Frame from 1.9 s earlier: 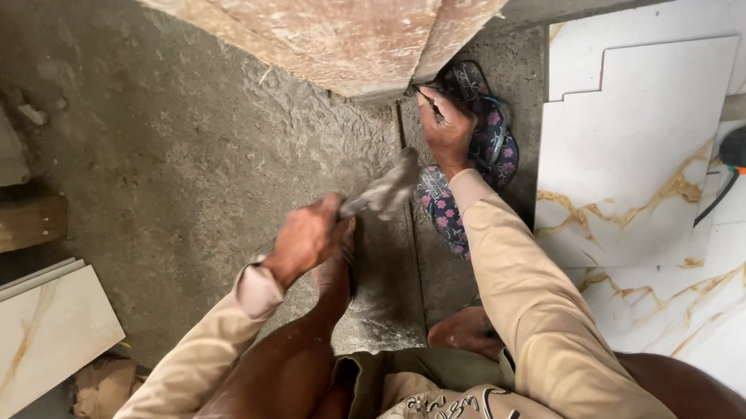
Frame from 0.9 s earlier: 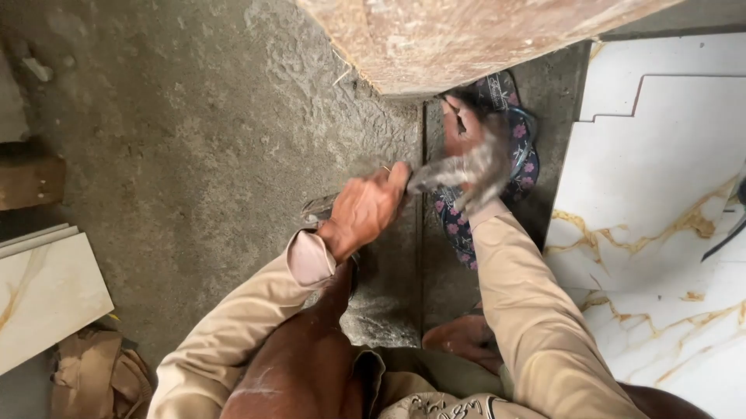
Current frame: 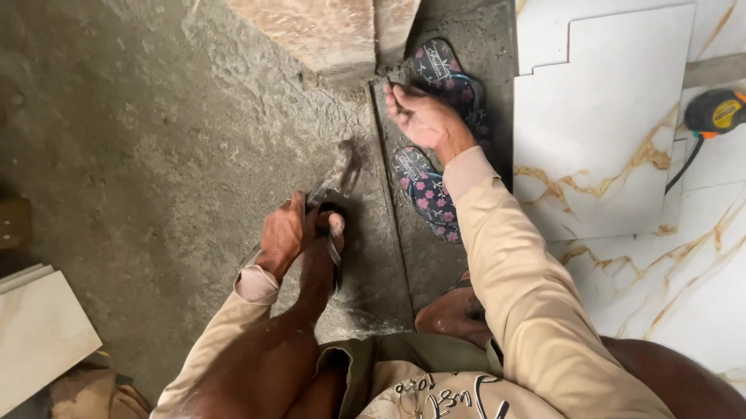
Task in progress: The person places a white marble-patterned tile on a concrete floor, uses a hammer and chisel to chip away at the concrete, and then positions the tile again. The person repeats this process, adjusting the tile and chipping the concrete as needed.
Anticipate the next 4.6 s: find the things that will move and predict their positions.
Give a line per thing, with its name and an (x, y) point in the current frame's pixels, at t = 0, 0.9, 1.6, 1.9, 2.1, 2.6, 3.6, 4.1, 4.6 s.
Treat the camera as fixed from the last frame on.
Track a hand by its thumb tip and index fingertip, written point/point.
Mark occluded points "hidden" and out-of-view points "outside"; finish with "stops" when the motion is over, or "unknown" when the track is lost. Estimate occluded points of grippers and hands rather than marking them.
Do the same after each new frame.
metal claw hammer: (328, 189) (370, 180) (370, 165) (368, 151) (372, 170) (366, 174) (371, 141) (373, 154) (368, 153)
left hand: (316, 214)/(302, 201) (370, 194)/(348, 170) (377, 183)/(354, 166) (374, 167)/(347, 159) (378, 181)/(352, 164) (370, 189)/(347, 182) (380, 169)/(353, 155) (379, 174)/(355, 162) (374, 171)/(348, 160)
right hand: (393, 90)/(391, 89) (388, 79)/(382, 80) (389, 81)/(382, 76) (385, 84)/(383, 80) (389, 74)/(384, 75) (397, 88)/(393, 91) (398, 81)/(392, 76) (393, 80)/(387, 81) (392, 76)/(387, 79)

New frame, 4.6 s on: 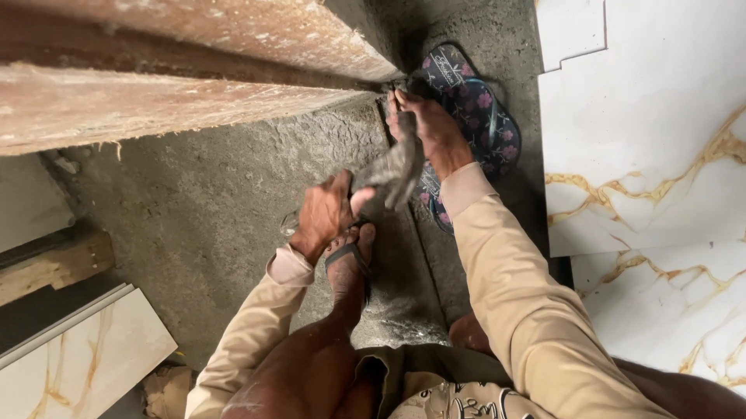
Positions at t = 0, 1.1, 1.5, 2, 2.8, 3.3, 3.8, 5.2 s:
metal claw hammer: (369, 178) (364, 186) (363, 188) (365, 199) (360, 175) (364, 175) (364, 195) (373, 209)
left hand: (375, 198)/(351, 186) (364, 202)/(345, 196) (365, 207)/(344, 194) (370, 220)/(352, 200) (369, 196)/(345, 189) (370, 193)/(346, 191) (370, 212)/(351, 199) (384, 225)/(362, 206)
right hand: (392, 90)/(387, 94) (388, 103)/(389, 107) (382, 96)/(379, 100) (386, 101)/(380, 101) (384, 104)/(380, 104) (387, 95)/(381, 95) (384, 99)/(378, 102) (388, 114)/(382, 108)

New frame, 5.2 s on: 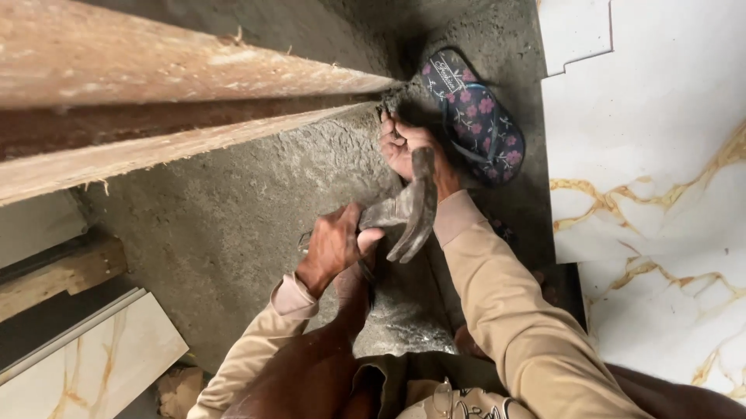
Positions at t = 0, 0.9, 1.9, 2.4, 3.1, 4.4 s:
metal claw hammer: (375, 215) (324, 224) (139, 266) (183, 371) (169, 382) (304, 233)
thin metal chisel: (387, 113) (360, 138) hidden hidden hidden (429, 112)
left hand: (385, 232)/(364, 213) (316, 247)/(325, 257) (142, 329)/(158, 261) outside/(119, 311) outside/(105, 315) (299, 257)/(294, 261)
right hand: (390, 118)/(384, 113) (362, 150)/(365, 145) unknown

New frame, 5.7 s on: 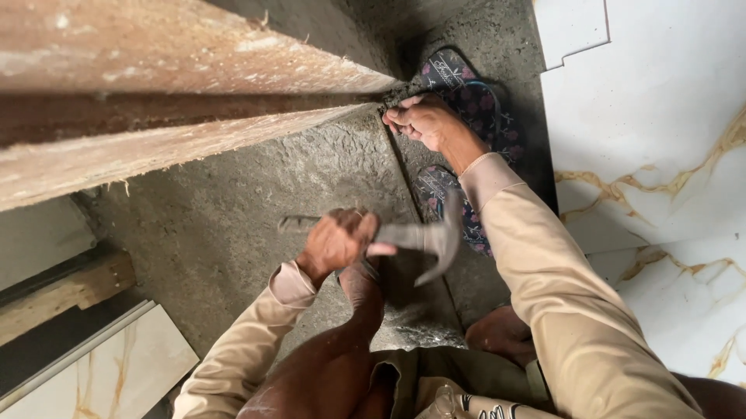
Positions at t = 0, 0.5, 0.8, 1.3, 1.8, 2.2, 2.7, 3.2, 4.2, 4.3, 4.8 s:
metal claw hammer: (390, 235) (366, 207) (376, 227) (350, 222) (356, 222) (353, 224) (360, 214) (310, 187) (301, 168) (301, 182) (306, 199)
thin metal chisel: (392, 107) (391, 109) (392, 104) (404, 105) (384, 111) (385, 117) (380, 117) (377, 115) (371, 116) (371, 116) (412, 126)
left hand: (388, 242)/(365, 223) (370, 223)/(354, 206) (382, 247)/(357, 227) (351, 245)/(332, 237) (359, 241)/(341, 236) (355, 240)/(340, 239) (363, 234)/(346, 220) (318, 204)/(295, 185) (305, 183)/(281, 162) (303, 195)/(283, 170) (314, 216)/(292, 198)
right hand: (386, 113)/(390, 123) (383, 111)/(389, 122) (386, 110)/(390, 120) (400, 105)/(400, 117) (380, 112)/(383, 130) (385, 119)/(384, 131) (381, 114)/(378, 126) (372, 112)/(367, 128) (363, 107)/(359, 115) (363, 106)/(357, 117) (411, 121)/(401, 132)

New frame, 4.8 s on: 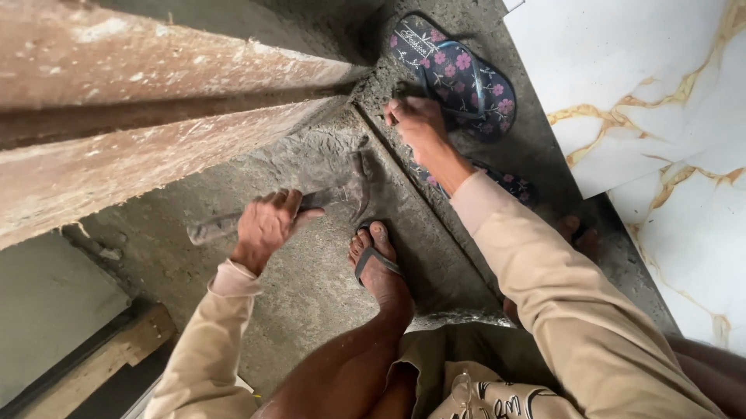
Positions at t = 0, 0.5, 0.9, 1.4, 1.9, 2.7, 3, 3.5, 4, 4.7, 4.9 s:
metal claw hammer: (308, 203) (358, 199) (353, 208) (363, 160) (367, 154) (359, 144) (387, 185) (376, 189) (363, 152) (389, 197) (379, 203)
thin metal chisel: (393, 102) (397, 68) (356, 82) (350, 85) (354, 84) (349, 82) (351, 86) (353, 83) (362, 81) (370, 89) (355, 83)
left hand: (320, 217)/(295, 205) (367, 214)/(350, 209) (360, 222)/(345, 232) (376, 182)/(362, 187) (377, 173)/(364, 177) (365, 165)/(364, 178) (391, 204)/(382, 202) (378, 210)/(371, 208) (370, 169)/(364, 177) (389, 219)/(381, 217) (377, 223)/(374, 224)
right hand: (391, 97)/(384, 111) (388, 79)/(384, 81) (369, 87)/(355, 81) (365, 94)/(360, 83) (359, 75)/(355, 75) (352, 87)/(352, 82) (367, 101)/(354, 87) (357, 87)/(353, 86) (365, 72)/(359, 71) (371, 109)/(377, 84) (360, 102)/(354, 86)

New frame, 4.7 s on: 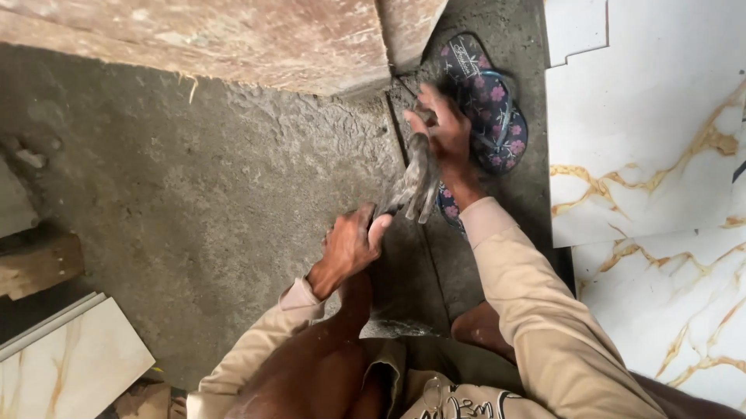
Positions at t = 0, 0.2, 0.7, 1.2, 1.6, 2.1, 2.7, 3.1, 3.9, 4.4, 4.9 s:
metal claw hammer: (392, 201) (380, 204) (372, 172) (387, 144) (388, 149) (377, 152) (385, 156) (367, 154) (431, 115) (445, 112) (429, 108)
thin metal chisel: (411, 93) (395, 83) (468, 96) (515, 122) (553, 124) (574, 119) (591, 129) (606, 124) (591, 124) (545, 129) hidden
dark floral flip-flop: (485, 104) (485, 104) (485, 104) (485, 104) (485, 104) (485, 104) (485, 104) (485, 104) (485, 104) (485, 104) (493, 181)
left hand: (388, 222)/(375, 219) (375, 223)/(367, 223) (366, 187)/(359, 183) (386, 168)/(376, 167) (376, 174)/(370, 166) (373, 172)/(353, 175) (378, 171)/(358, 167) (366, 159)/(338, 155) (442, 134)/(417, 142) (456, 130)/(431, 140) (434, 118)/(417, 138)
right hand: (405, 112)/(419, 91) (393, 102)/(392, 85) (477, 105)/(468, 91) (528, 124)/(519, 111) (565, 126)/(554, 113) (583, 129)/(574, 114) (599, 132)/(594, 118) (621, 142)/(614, 123) (608, 134)/(597, 122) (560, 133)/(548, 133) (482, 217)/(491, 217)

